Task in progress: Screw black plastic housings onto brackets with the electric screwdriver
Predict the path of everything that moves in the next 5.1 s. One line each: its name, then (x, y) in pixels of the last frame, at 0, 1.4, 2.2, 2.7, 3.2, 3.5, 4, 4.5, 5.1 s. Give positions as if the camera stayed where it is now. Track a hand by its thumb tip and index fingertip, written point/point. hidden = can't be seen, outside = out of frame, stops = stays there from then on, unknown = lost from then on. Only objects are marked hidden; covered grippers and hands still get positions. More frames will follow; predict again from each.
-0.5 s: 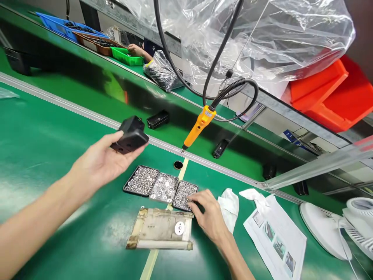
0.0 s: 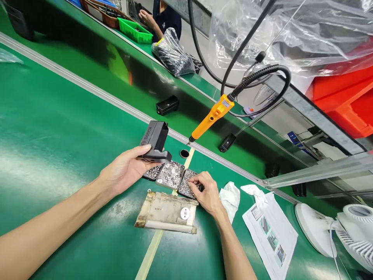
black plastic housing: (155, 142) (159, 145) (197, 184) (201, 196) (186, 214) (184, 217) (186, 214) stops
left hand: (151, 146)/(158, 143) (156, 151)/(165, 149) (185, 196)/(189, 162) (190, 195)/(189, 174) (164, 221)/(177, 195) (163, 225)/(179, 196) (167, 221)/(179, 196) (169, 187)/(175, 185) (179, 170)/(176, 178)
right hand: (191, 182)/(188, 183) (190, 216)/(187, 215) (209, 203)/(206, 191) (224, 202)/(213, 186) (195, 230)/(206, 198) (198, 236)/(203, 201) (205, 232)/(202, 199) (224, 219)/(212, 195) (215, 204)/(207, 195)

